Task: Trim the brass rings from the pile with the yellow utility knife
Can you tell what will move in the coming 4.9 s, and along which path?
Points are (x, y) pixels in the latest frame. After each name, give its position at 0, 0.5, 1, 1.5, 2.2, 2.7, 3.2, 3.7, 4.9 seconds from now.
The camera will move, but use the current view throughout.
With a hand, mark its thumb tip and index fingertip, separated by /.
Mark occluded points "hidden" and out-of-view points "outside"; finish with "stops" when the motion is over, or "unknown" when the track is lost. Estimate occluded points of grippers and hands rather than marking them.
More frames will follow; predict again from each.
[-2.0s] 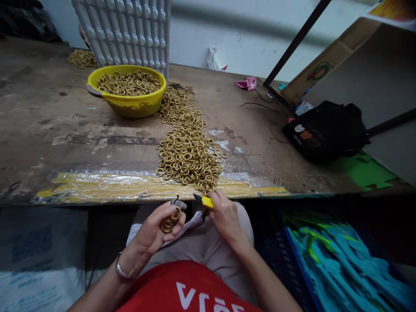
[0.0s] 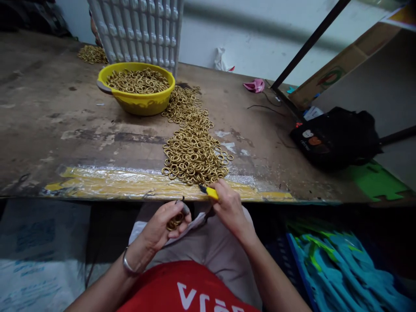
yellow utility knife: (211, 192) (223, 206) (210, 222) (233, 204) (230, 209) (215, 226) (211, 221) (216, 204) (207, 223)
handful of brass rings: (174, 224) hidden hidden hidden (193, 230) (187, 229) (181, 228) (175, 227) (180, 225)
brass ring: hidden (200, 209) (203, 212) (199, 224) hidden hidden hidden hidden hidden
left hand: (185, 203)/(187, 211) (201, 214)/(202, 218) (204, 218)/(200, 227) (201, 230)/(194, 237) (205, 214)/(206, 214) (207, 222)/(201, 227) (201, 230)/(196, 235) (189, 209)/(186, 213) (199, 230)/(194, 235)
right hand: (214, 193)/(208, 194) (206, 205)/(206, 215) (217, 223)/(205, 220) (229, 202)/(226, 202) (214, 209)/(214, 211) (213, 226)/(206, 228) (223, 214)/(217, 216) (217, 206)/(211, 205) (221, 219)/(212, 216)

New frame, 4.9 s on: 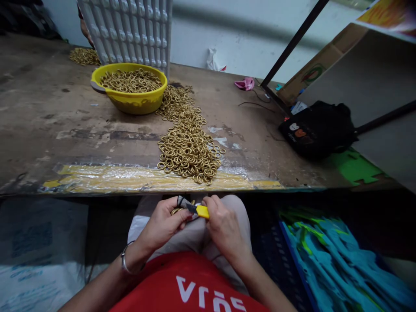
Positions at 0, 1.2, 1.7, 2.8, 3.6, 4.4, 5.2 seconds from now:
yellow utility knife: (202, 211) (211, 195) (211, 206) (191, 180) (205, 205) (199, 208) (221, 187)
handful of brass rings: (175, 211) hidden hidden (167, 216) (174, 223) (172, 209) hidden
left hand: (192, 214)/(189, 219) (192, 198)/(192, 202) (193, 205)/(192, 211) (177, 198)/(179, 208) (191, 205)/(190, 210) (189, 209)/(183, 217) (186, 201)/(185, 206)
right hand: (214, 207)/(206, 205) (195, 199)/(198, 205) (200, 207)/(198, 211) (197, 184)/(196, 186) (193, 201)/(193, 210) (209, 200)/(204, 202) (206, 188)/(209, 195)

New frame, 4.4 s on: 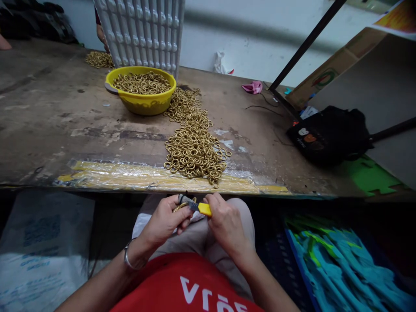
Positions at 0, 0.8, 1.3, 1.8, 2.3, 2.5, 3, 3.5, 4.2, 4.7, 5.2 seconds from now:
yellow utility knife: (204, 209) (226, 189) (216, 200) (204, 210) (220, 193) (211, 187) (215, 182) (227, 178) (222, 197) (231, 192) (220, 184)
brass ring: hidden (212, 188) (198, 199) (198, 199) (192, 205) (193, 204) hidden hidden hidden hidden hidden
brass ring: hidden hidden hidden hidden hidden hidden hidden (215, 181) (215, 193) (216, 206) (202, 199)
left hand: (195, 209)/(189, 217) (192, 202)/(190, 207) (200, 204)/(199, 207) (198, 203)/(197, 207) (193, 208)/(188, 213) (195, 207)/(191, 207) (194, 192)/(192, 200) (204, 186)/(202, 189) (219, 191)/(215, 199) (217, 210)/(206, 219) (203, 197)/(203, 199)
right hand: (214, 202)/(209, 204) (212, 189)/(214, 196) (201, 199)/(200, 208) (212, 213)/(202, 209) (225, 195)/(219, 192) (220, 190)/(214, 188) (220, 184)/(218, 185) (215, 176)/(214, 183) (221, 197)/(215, 198) (232, 192)/(228, 194) (222, 185)/(220, 187)

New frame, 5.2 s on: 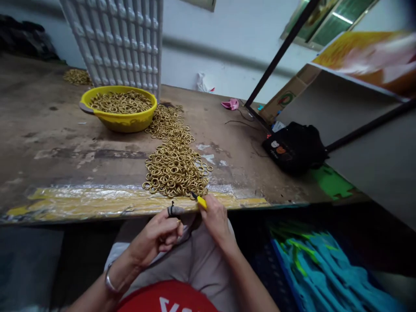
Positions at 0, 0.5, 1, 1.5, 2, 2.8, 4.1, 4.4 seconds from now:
yellow utility knife: (202, 202) (202, 207) (201, 212) (192, 224) (202, 209) (200, 218) (199, 229) (198, 228)
handful of brass rings: hidden hidden hidden hidden (183, 231) (163, 230) hidden hidden
brass ring: hidden (187, 214) (181, 218) (182, 216) (184, 227) hidden hidden hidden
brass ring: hidden hidden hidden hidden hidden (178, 221) (180, 231) (179, 231)
left hand: (180, 222)/(181, 222) (185, 219)/(187, 216) (179, 219)/(177, 221) (179, 222)/(178, 226) (179, 235)/(181, 240) (179, 226)/(175, 221) (180, 233)/(177, 233) (178, 232)/(177, 238)
right hand: (204, 202)/(202, 205) (189, 209)/(194, 212) (187, 212)/(189, 221) (195, 227)/(186, 224) (207, 214)/(202, 216) (180, 225)/(184, 229) (182, 233)/(186, 240) (183, 230)/(185, 236)

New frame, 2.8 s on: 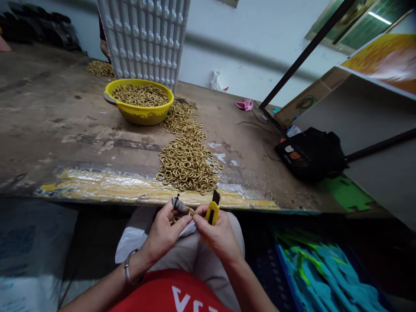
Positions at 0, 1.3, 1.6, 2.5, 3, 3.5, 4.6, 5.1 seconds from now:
yellow utility knife: (213, 211) (212, 221) (211, 220) (200, 224) (225, 203) (221, 208) (214, 207) (209, 207)
brass ring: (191, 211) (193, 221) (192, 221) (190, 212) (200, 237) (200, 238) hidden hidden
left hand: (192, 216)/(188, 212) (194, 222)/(190, 223) (192, 221)/(189, 227) (191, 221)/(189, 225) (201, 247)/(194, 251) (202, 244)/(197, 241) unknown
right hand: (194, 216)/(197, 220) (196, 223)/(199, 230) (196, 221)/(197, 226) (208, 226)/(197, 221) (214, 201)/(212, 204) (209, 207)/(208, 210) (202, 211)/(205, 214) unknown

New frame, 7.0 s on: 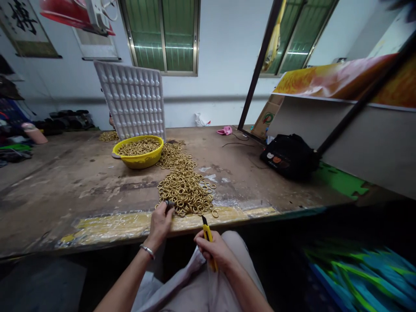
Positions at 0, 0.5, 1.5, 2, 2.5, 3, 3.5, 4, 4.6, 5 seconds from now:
yellow utility knife: (207, 233) (210, 228) (213, 238) (213, 249) (199, 243) (185, 192) (191, 186) (188, 205) (191, 228) (222, 212)
brass ring: hidden (190, 231) (199, 239) (198, 244) (188, 233) hidden hidden hidden hidden hidden
left hand: (173, 208)/(171, 212) (189, 228)/(188, 229) (201, 248)/(199, 253) (199, 251)/(197, 258) (190, 244)/(186, 255) (172, 233)/(172, 240) (172, 217)/(173, 221) (178, 221)/(178, 223) (181, 223)/(180, 230) (181, 228)/(180, 235)
right hand: (196, 238)/(198, 241) (195, 229)/(191, 223) (198, 242)/(201, 242) (207, 250)/(204, 254) (209, 235)/(205, 239) (189, 195)/(188, 196) (181, 191)/(186, 198) (176, 209)/(185, 219) (204, 226)/(197, 225) (217, 212)/(219, 216)

